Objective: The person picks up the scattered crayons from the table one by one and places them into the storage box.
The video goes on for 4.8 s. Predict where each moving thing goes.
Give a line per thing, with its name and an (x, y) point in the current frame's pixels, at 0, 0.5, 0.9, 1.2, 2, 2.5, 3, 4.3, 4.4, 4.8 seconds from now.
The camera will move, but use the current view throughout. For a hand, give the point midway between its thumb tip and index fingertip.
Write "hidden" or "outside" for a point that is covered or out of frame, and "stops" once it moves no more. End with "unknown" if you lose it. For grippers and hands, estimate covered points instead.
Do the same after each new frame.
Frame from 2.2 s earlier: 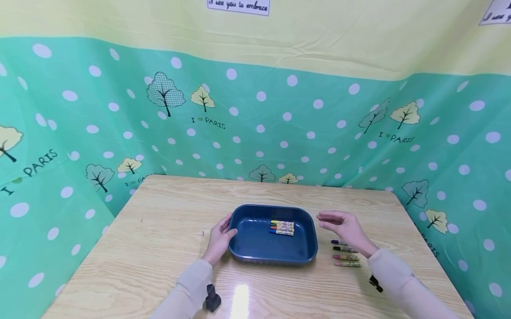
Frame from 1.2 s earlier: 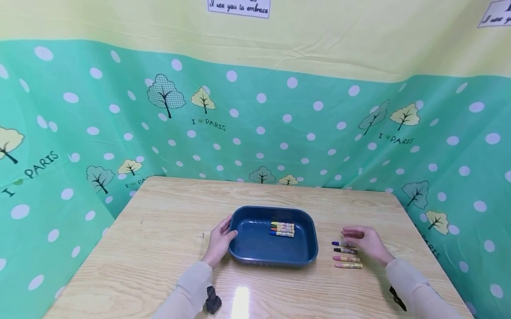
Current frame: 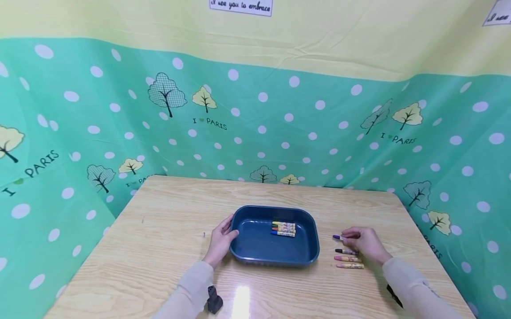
purple crayon: (343, 238) (337, 223) (323, 222) (316, 223) (296, 225) (287, 228) (281, 230) (281, 237) stops
right hand: (341, 239) (336, 224) (323, 223) (314, 224) (293, 226) (283, 228) (278, 230) (278, 233) (277, 231) (276, 228)

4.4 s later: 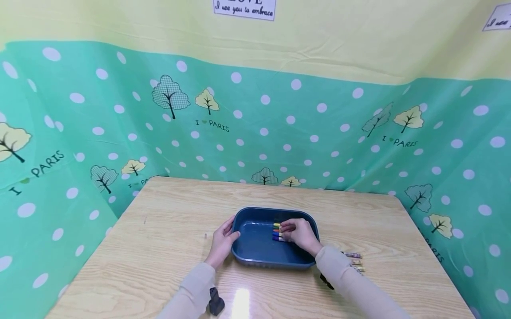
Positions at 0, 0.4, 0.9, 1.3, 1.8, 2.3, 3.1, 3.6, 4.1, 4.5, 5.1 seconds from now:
black crayon: (350, 255) (350, 255) (350, 255) (350, 255) (350, 255) (350, 255) (350, 255) (349, 254) (347, 252) (348, 248) (343, 236)
right hand: (279, 233) (278, 230) (278, 227) (293, 225) (323, 226) (340, 234) (350, 245) (345, 251) (345, 253) (345, 249) (342, 237)

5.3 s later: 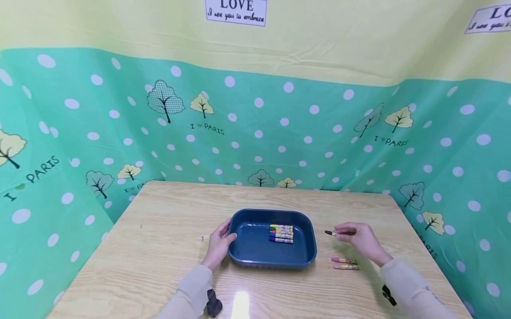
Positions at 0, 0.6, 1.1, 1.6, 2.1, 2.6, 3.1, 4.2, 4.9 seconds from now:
black crayon: (335, 234) (316, 230) (300, 230) (291, 233) (282, 236) (280, 241) stops
right hand: (334, 234) (316, 230) (298, 231) (288, 233) (279, 234) (275, 241) (276, 241) (300, 226) (337, 239)

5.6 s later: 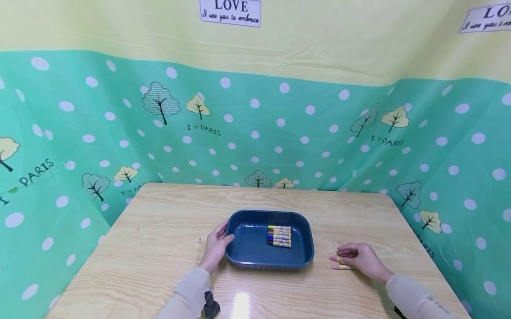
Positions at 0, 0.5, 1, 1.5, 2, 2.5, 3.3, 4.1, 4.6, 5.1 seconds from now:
bright pink crayon: (341, 260) (340, 256) (334, 239) (315, 229) (295, 231) (283, 235) (278, 242) stops
right hand: (336, 258) (336, 259) (331, 240) (312, 229) (293, 233) (279, 237) (272, 242) (272, 236) (293, 228) (333, 245)

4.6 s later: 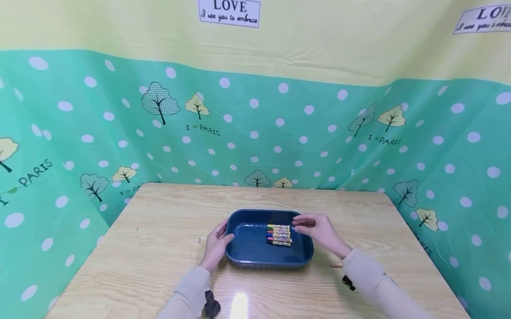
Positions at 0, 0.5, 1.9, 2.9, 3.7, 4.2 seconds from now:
pale peach crayon: (341, 265) (341, 265) (332, 245) (285, 235) (276, 238) (276, 242)
right hand: (292, 227) (332, 244) (335, 247) (287, 238) (276, 240) (277, 242)

